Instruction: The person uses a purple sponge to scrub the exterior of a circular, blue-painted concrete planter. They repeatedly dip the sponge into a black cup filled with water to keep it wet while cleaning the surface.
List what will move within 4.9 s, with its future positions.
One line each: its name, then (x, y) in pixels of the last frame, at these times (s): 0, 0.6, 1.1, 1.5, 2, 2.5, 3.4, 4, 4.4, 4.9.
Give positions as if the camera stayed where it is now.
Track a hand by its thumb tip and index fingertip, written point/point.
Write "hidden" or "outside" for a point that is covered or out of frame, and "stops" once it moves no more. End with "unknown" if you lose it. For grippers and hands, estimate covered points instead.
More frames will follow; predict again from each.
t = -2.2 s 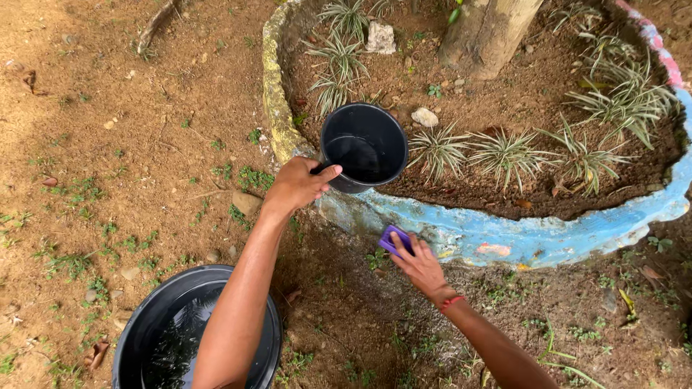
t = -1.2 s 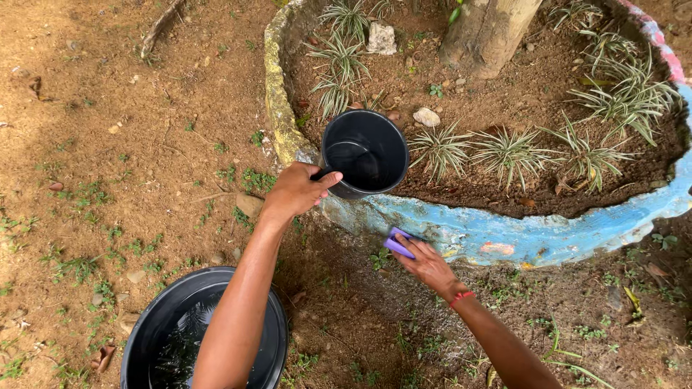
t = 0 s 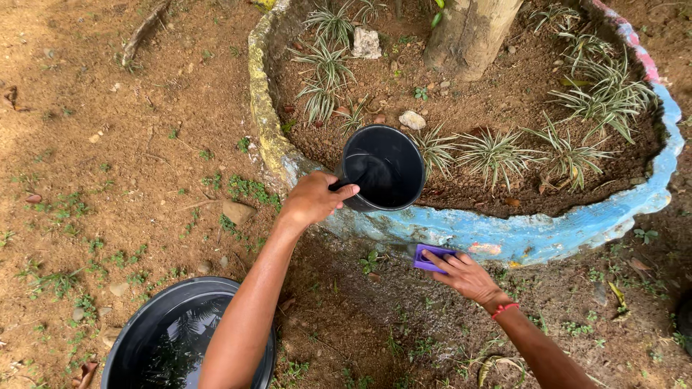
black plastic water dipper: (382, 169) (387, 174) (385, 177) (397, 169) (387, 150) (373, 153) (384, 156) (389, 185) (410, 189) (415, 180)
purple scrub brush: (432, 258) (414, 246) (411, 236) (414, 232) (421, 252) (416, 252) (416, 232) (393, 252) (429, 261) (444, 258)
left hand: (359, 190)/(341, 204) (368, 195)/(350, 209) (372, 197)/(348, 189) (387, 192)/(363, 193) (365, 174)/(350, 190) (352, 179)/(340, 192) (364, 179)/(349, 192) (375, 205)/(351, 201) (401, 210)/(379, 203) (391, 199)/(373, 207)
right hand: (446, 267)/(425, 270) (410, 266)/(402, 250) (400, 251)/(397, 232) (412, 254)/(401, 235) (432, 267)/(409, 253) (433, 267)/(407, 255) (418, 253)/(402, 242) (400, 271)/(385, 253) (437, 273)/(416, 268) (458, 267)/(430, 268)

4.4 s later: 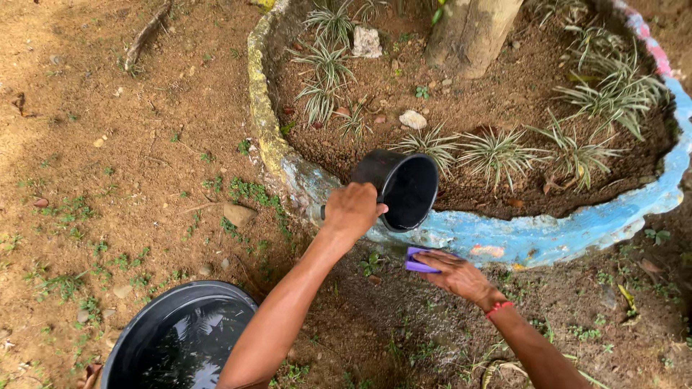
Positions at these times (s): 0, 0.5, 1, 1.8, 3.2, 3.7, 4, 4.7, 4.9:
black plastic water dipper: (397, 189) (402, 180) (367, 166) (364, 164) (249, 126) (248, 124) (234, 133) (227, 130) (226, 131)
purple scrub brush: (423, 260) (438, 258) (440, 256) (355, 222) (320, 192) (305, 183) (325, 189) (299, 170) (286, 162)
left hand: (387, 210)/(366, 204) (377, 199)/(360, 207) (345, 189)/(330, 202) (341, 185)/(326, 196) (261, 152)/(246, 162) (243, 149)/(235, 166) (226, 156)/(219, 173) (221, 159)/(215, 176) (220, 159)/(217, 177)
right hand: (431, 272)/(409, 268) (452, 267)/(422, 268) (458, 266)/(427, 268) (368, 240)/(351, 230) (316, 208)/(307, 195) (303, 202)/(297, 193) (323, 207)/(319, 196) (294, 185)/(293, 176) (279, 172)/(279, 164)

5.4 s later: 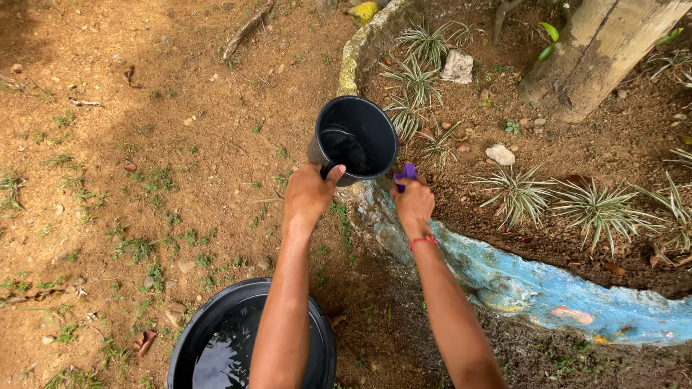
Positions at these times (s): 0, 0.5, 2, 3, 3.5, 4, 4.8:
black plastic water dipper: (355, 139) (341, 142) (379, 129) (389, 138) (392, 150) (413, 160) (384, 142)
purple scrub brush: (404, 177) (387, 170) (432, 175) (521, 256) (411, 199) (440, 201) (444, 222)
left hand: (345, 170)/(331, 191) (335, 171)/(317, 188) (373, 164)/(351, 172) (384, 172)/(362, 176) (389, 181)/(362, 182) (406, 189)/(381, 187) (385, 173)/(362, 178)
right hand: (395, 187)/(397, 179) (378, 186)/(383, 178) (416, 200)/(414, 192) (501, 257)/(508, 254) (398, 202)/(404, 189) (430, 212)/(433, 205) (432, 238)/(431, 226)

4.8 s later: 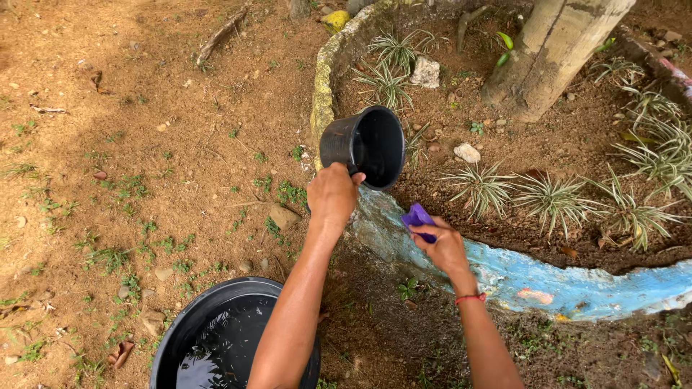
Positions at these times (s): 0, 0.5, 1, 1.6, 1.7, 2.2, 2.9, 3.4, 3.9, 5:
black plastic water dipper: (363, 147) (347, 139) (351, 142) (344, 138) (345, 139) (348, 147) (364, 154) (405, 184) (440, 196) (426, 171)
purple scrub brush: (419, 223) (365, 194) (376, 204) (352, 199) (378, 217) (355, 198) (392, 232) (403, 243) (421, 239) (479, 275)
left hand: (365, 176)/(343, 181) (352, 168)/(333, 172) (350, 173)/(333, 186) (341, 170)/(322, 177) (340, 171)/(321, 180) (346, 178)/(328, 185) (361, 184)/(340, 189) (396, 207)/(373, 203) (428, 223)/(407, 217) (415, 199)/(392, 211)
right hand: (409, 237)/(407, 226) (360, 207)/(359, 196) (377, 224)/(373, 213) (355, 211)/(349, 205) (382, 231)/(373, 222) (361, 208)/(349, 198) (401, 246)/(384, 236) (407, 260)/(394, 247) (414, 252)/(408, 241) (455, 280)/(458, 271)

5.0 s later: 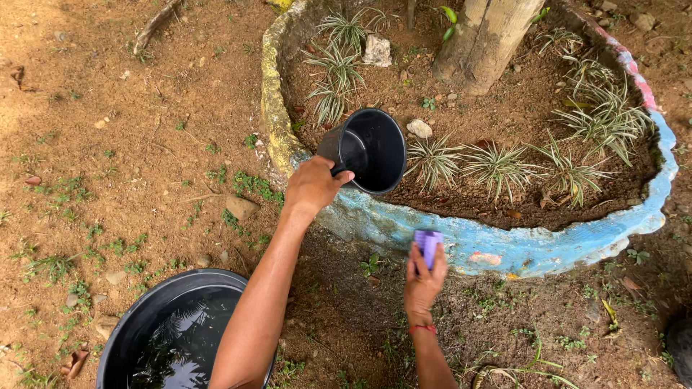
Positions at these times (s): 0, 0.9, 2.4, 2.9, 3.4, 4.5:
black plastic water dipper: (363, 150) (353, 155) (411, 178) (414, 182) (401, 172) (385, 180)
purple scrub brush: (428, 246) (386, 253) (409, 255) (432, 266) (420, 252) (375, 260)
left hand: (355, 179)/(335, 193) (342, 180)/(325, 191) (403, 198)/(381, 192) (404, 204)/(383, 204) (391, 195)/(368, 196) (376, 202)/(354, 191)
right hand: (407, 255)/(409, 245) (393, 265)/(377, 254) (404, 274)/(397, 262) (428, 281)/(422, 270) (404, 259)/(413, 244) (383, 255)/(389, 251)

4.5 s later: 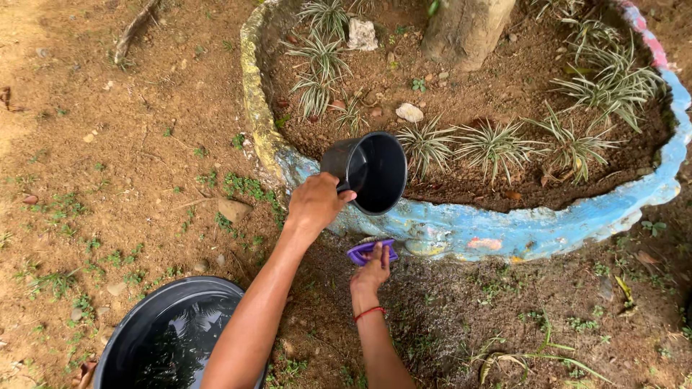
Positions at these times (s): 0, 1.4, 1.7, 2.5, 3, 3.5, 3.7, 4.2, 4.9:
black plastic water dipper: (365, 173) (397, 172) (386, 168) (376, 165) (370, 163) (378, 164) (374, 166) (357, 165) (304, 141)
purple scrub brush: (372, 252) (401, 254) (389, 258) (387, 254) (385, 264) (429, 264) (427, 264) (360, 224) (317, 205)
left hand: (356, 196)/(334, 186) (382, 200)/(361, 185) (372, 194)/(350, 182) (362, 193)/(340, 181) (355, 191)/(335, 182) (362, 192)/(341, 192) (362, 193)/(340, 182) (339, 194)/(319, 189) (304, 169)/(284, 171)
right hand: (379, 246)/(386, 242) (406, 245)/(406, 241) (397, 251)/(395, 243) (401, 251)/(395, 241) (384, 262)/(390, 244) (432, 281)/(411, 275) (437, 274)/(407, 278) (358, 243)/(343, 241) (316, 223)/(302, 217)

